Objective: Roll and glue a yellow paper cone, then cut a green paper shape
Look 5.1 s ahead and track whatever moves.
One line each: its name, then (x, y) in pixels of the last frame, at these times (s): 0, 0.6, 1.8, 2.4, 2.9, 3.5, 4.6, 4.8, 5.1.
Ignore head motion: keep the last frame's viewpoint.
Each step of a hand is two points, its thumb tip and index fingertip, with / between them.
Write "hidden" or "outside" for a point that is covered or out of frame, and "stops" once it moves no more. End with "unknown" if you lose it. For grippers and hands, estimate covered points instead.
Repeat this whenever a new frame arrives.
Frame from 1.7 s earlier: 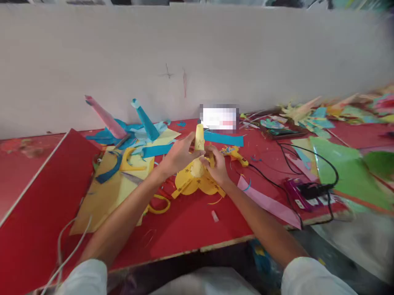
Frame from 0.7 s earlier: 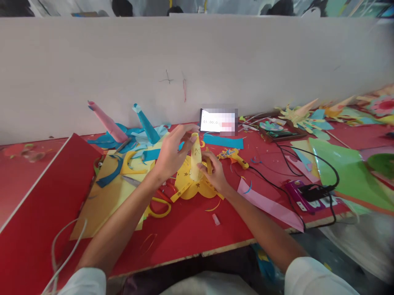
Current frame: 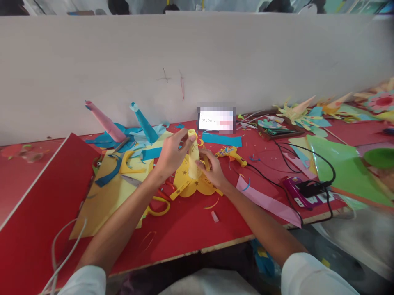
yellow paper cone with flower-shaped base: (194, 166) (194, 163) (195, 167) (193, 169) (193, 170) (194, 169) (194, 169) (197, 164) (201, 160)
left hand: (198, 135)/(188, 145) (200, 142)/(199, 136) (185, 139)/(190, 134) (183, 134)/(183, 138) (188, 136)/(189, 138) (186, 130)/(183, 135) (194, 141)/(196, 142) (203, 148)/(204, 141) (209, 151)/(203, 142)
right hand: (195, 160)/(195, 155) (204, 156)/(201, 148) (199, 159)/(196, 152) (197, 162)/(194, 156) (197, 163)/(193, 156) (197, 161)/(194, 155) (197, 162)/(195, 154) (201, 160)/(203, 151) (199, 158)/(206, 150)

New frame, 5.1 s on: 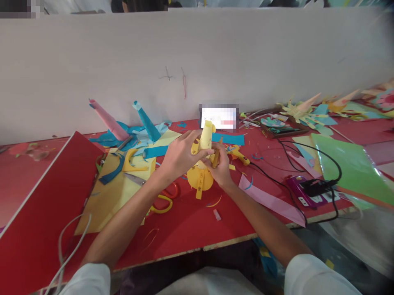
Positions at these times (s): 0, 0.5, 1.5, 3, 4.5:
yellow paper cone with flower-shaped base: (203, 157) (193, 157) (196, 159) (196, 165) (196, 164)
left hand: (211, 148)/(205, 140) (199, 141)/(196, 137) (199, 142)/(203, 131) (197, 141)/(193, 138) (194, 141)/(192, 138)
right hand: (202, 156)/(208, 148) (196, 160)/(198, 148) (196, 159)/(199, 149) (204, 159)/(204, 160) (203, 159)/(204, 160)

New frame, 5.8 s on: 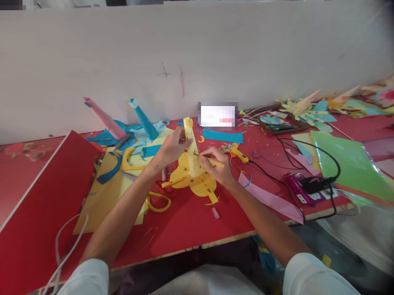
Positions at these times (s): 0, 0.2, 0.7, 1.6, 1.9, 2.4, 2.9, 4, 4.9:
left hand: (194, 141)/(189, 136) (194, 141)/(189, 136) (194, 140)/(189, 136) (194, 141)/(190, 136) (194, 140)/(190, 137) (194, 140)/(190, 137) (195, 141)/(191, 137) (198, 143)/(201, 133) (191, 127)/(184, 130)
right hand: (202, 157)/(202, 158) (202, 157)/(203, 158) (202, 158)/(204, 159) (201, 157)/(202, 157) (202, 156)/(202, 157) (203, 155)/(203, 157) (202, 157)/(202, 158) (203, 152)/(200, 146) (194, 162)/(193, 149)

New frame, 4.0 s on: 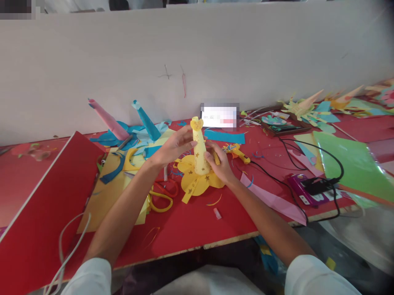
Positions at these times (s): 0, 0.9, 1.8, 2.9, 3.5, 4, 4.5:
yellow paper cone with flower-shaped base: (200, 161) (196, 165) (200, 157) (195, 156) stops
yellow pen: (217, 158) (210, 162) (214, 159) (206, 163) (204, 166) (206, 163) (223, 155)
left hand: (200, 144)/(204, 134) (193, 128)/(186, 131) (196, 158)/(194, 141) (191, 163)/(190, 153) (191, 165)/(189, 154) (194, 166)/(189, 148) (196, 168)/(190, 145)
right hand: (205, 152)/(202, 146) (196, 162)/(195, 150) (197, 158)/(200, 148) (194, 160)/(193, 149) (192, 163)/(190, 151) (193, 161)/(192, 146) (213, 149)/(211, 143)

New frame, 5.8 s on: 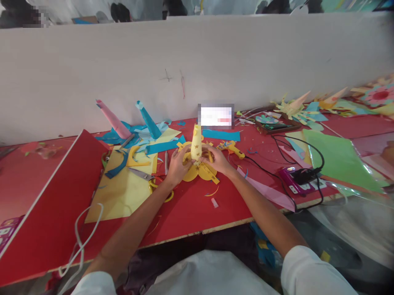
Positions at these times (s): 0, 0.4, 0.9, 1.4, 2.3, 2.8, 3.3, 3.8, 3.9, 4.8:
yellow paper cone with flower-shaped base: (196, 154) (196, 151) (193, 152) (191, 155) (189, 151) (173, 141) (180, 145) (169, 141) (171, 142) (194, 157)
yellow pen: (211, 156) (209, 155) (207, 157) (208, 160) (222, 148) (215, 155) (218, 153) (217, 152) (219, 151) (208, 158)
left hand: (194, 159)/(192, 147) (189, 155)/(187, 148) (191, 158)/(188, 146) (194, 158)/(188, 147) (189, 154)/(183, 145) (172, 144)/(163, 135) (180, 148)/(173, 138) (169, 143)/(161, 135) (170, 144)/(162, 135) (191, 157)/(191, 145)
right hand: (197, 159)/(196, 148) (196, 157)/(196, 144) (195, 158)/(196, 148) (198, 158)/(195, 154) (215, 142)/(213, 144) (204, 153)/(205, 151) (208, 149)/(208, 151) (209, 149)/(208, 150) (212, 146)/(209, 148) (195, 159)/(199, 156)

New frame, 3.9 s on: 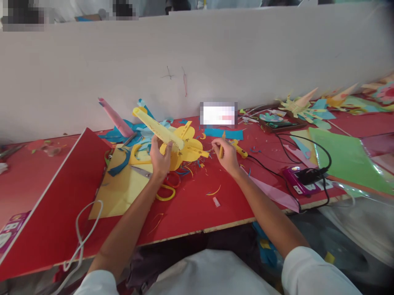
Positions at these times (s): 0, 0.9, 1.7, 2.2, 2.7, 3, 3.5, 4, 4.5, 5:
yellow paper cone with flower-shaped base: (172, 140) (196, 156) (194, 157) (195, 158) (193, 158) stops
yellow pen: (222, 149) (210, 156) (222, 150) (225, 148) (213, 160) (210, 164) stops
left hand: (171, 142)/(164, 133) (192, 156)/(193, 144) (196, 158)/(191, 146) (197, 157)/(192, 144) unknown
right hand: (214, 145)/(211, 146) (197, 158)/(201, 154) (208, 146)/(214, 150) (216, 143)/(208, 149) (201, 161)/(202, 161) (200, 164)/(202, 165) stops

